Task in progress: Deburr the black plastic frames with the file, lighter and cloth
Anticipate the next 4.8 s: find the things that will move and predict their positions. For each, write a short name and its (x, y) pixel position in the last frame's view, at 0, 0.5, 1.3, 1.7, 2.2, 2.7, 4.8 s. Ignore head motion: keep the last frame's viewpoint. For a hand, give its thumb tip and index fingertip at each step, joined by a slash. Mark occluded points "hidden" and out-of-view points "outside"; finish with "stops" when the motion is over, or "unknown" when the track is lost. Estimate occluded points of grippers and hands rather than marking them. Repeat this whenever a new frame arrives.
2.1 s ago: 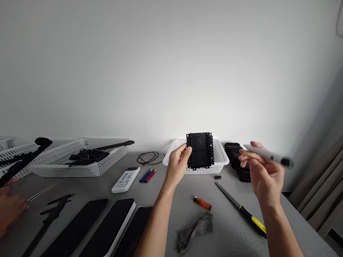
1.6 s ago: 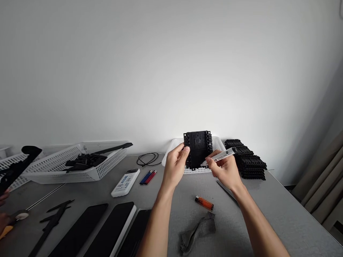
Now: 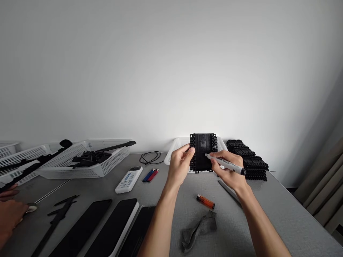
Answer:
black plastic frame: (203, 152) (203, 152) (211, 156) (210, 157) (198, 150) (190, 147) (187, 160)
white marker pen: (226, 164) (226, 165) (230, 159) (237, 157) (228, 177) (227, 208) hidden
left hand: (194, 148)/(193, 155) (195, 148)/(195, 152) (206, 152)/(203, 159) (202, 150)/(201, 157) (189, 145)/(189, 143) (182, 142)/(183, 142) unknown
right hand: (213, 159)/(210, 159) (214, 159)/(210, 159) (220, 154)/(216, 144) (226, 153)/(224, 142) (226, 186)/(225, 169) (234, 219)/(222, 207) (189, 157)/(192, 158)

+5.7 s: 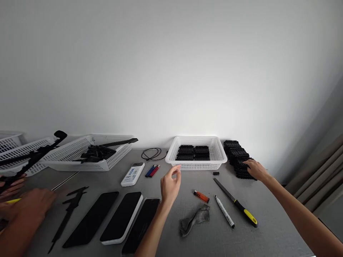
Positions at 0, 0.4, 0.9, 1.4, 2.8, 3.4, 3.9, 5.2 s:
black plastic frame: (245, 164) (247, 164) (215, 165) (205, 165) (219, 152) stops
dark smartphone: (141, 226) (141, 226) (141, 226) (141, 226) (147, 220) (148, 220) (144, 224) (145, 225)
left hand: (179, 170)/(181, 166) (180, 181)/(182, 178) (205, 171)/(205, 164) (194, 168)/(190, 161) (156, 218)/(152, 206) (156, 226)/(147, 212) (142, 238)/(133, 230) (150, 241)/(137, 228)
right hand: (250, 167)/(242, 163) (251, 165)/(245, 163) (219, 179)/(209, 174) (213, 178)/(217, 166) (227, 152)/(228, 153) (225, 153)/(225, 155) (227, 152)/(228, 154) (225, 152)/(228, 156)

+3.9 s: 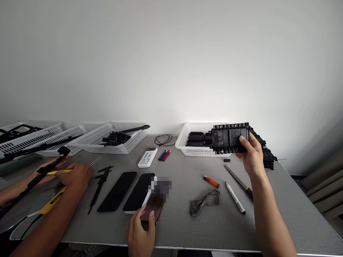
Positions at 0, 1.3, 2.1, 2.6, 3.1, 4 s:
left hand: (155, 213)/(148, 205) (163, 215)/(151, 204) (169, 197)/(158, 182) (169, 196)/(158, 181) (167, 208)/(157, 192) (160, 208)/(148, 199)

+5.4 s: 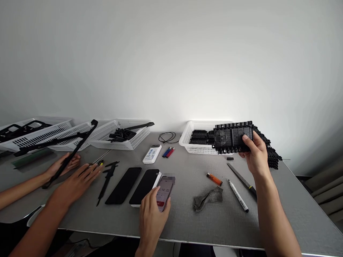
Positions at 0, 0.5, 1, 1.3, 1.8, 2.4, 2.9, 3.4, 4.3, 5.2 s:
black plastic frame: (233, 138) (234, 137) (234, 137) (234, 138) (234, 137) (231, 138) (228, 136) (219, 133) (206, 125) (220, 133)
orange lighter: (214, 178) (214, 178) (214, 178) (214, 178) (214, 178) (214, 178) (214, 178) (214, 178) (219, 168) (246, 137)
dark smartphone: (162, 195) (163, 193) (163, 193) (163, 194) (162, 194) (165, 189) stops
left hand: (168, 198)/(159, 187) (170, 192)/(159, 183) (170, 190)/(157, 182) (169, 191)/(157, 182) (168, 190)/(153, 181) (186, 164)/(184, 155) (212, 138)/(211, 132) (207, 138)/(205, 132) (196, 132)/(192, 128) (205, 137)/(204, 133)
right hand: (243, 136)/(244, 139) (244, 136)/(245, 139) (244, 136)/(245, 140) (244, 136)/(245, 140) (244, 136)/(246, 140) (241, 136)/(240, 138) (236, 137)/(234, 138) (218, 159)/(219, 160) (218, 172)/(218, 175) (236, 137)/(236, 140)

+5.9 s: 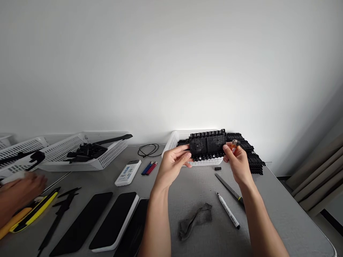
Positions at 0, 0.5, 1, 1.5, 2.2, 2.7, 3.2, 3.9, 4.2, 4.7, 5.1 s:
black plastic frame: (207, 145) (204, 145) (216, 149) (224, 153) (210, 149) (210, 149) (221, 151) (209, 139) (214, 152) (212, 155) (211, 151)
orange lighter: (234, 146) (236, 144) (207, 165) (211, 163) (223, 153) (224, 153) (214, 160) (234, 147) (237, 147) (234, 145) (216, 154)
left hand: (193, 153)/(194, 146) (195, 151)/(194, 146) (204, 154)/(207, 150) (206, 159)/(213, 154) (198, 155)/(201, 149) (197, 155)/(200, 149) (204, 158)/(211, 153) (198, 151)/(198, 144) (202, 156)/(199, 142) (204, 155)/(203, 149) (204, 156)/(204, 150)
right hand: (224, 146)/(224, 148) (230, 145)/(227, 147) (209, 163)/(208, 171) (213, 161)/(212, 169) (226, 152)/(226, 160) (227, 151)/(227, 159) (216, 158)/(215, 167) (223, 146)/(229, 148) (225, 144)/(229, 152) (223, 145)/(224, 145) (218, 152)/(217, 161)

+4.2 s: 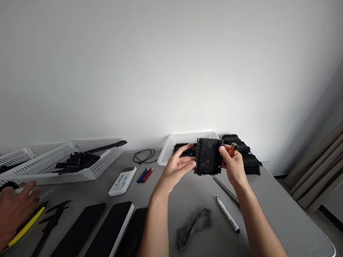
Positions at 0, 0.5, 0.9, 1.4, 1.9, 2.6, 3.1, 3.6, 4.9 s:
black plastic frame: (208, 156) (208, 159) (206, 155) (208, 154) (208, 154) (208, 154) (196, 151) (200, 152) (213, 153)
orange lighter: (232, 150) (228, 148) (211, 158) (209, 160) (210, 159) (208, 160) (223, 151) (227, 150) (204, 165)
left hand: (197, 161)/(194, 146) (199, 159)/(198, 153) (199, 160)/(200, 154) (201, 164)/(203, 155) (201, 164)/(204, 156) (200, 164)/(203, 157) (192, 154)/(191, 149) (190, 152)/(189, 147) (200, 158)/(199, 158)
right hand: (219, 147)/(225, 155) (217, 148)/(219, 148) (212, 156)/(212, 165) (208, 159)/(209, 166) (210, 159)/(211, 165) (209, 159)/(209, 166) (213, 152)/(216, 157) (216, 148)/(218, 153) (206, 163)/(207, 172)

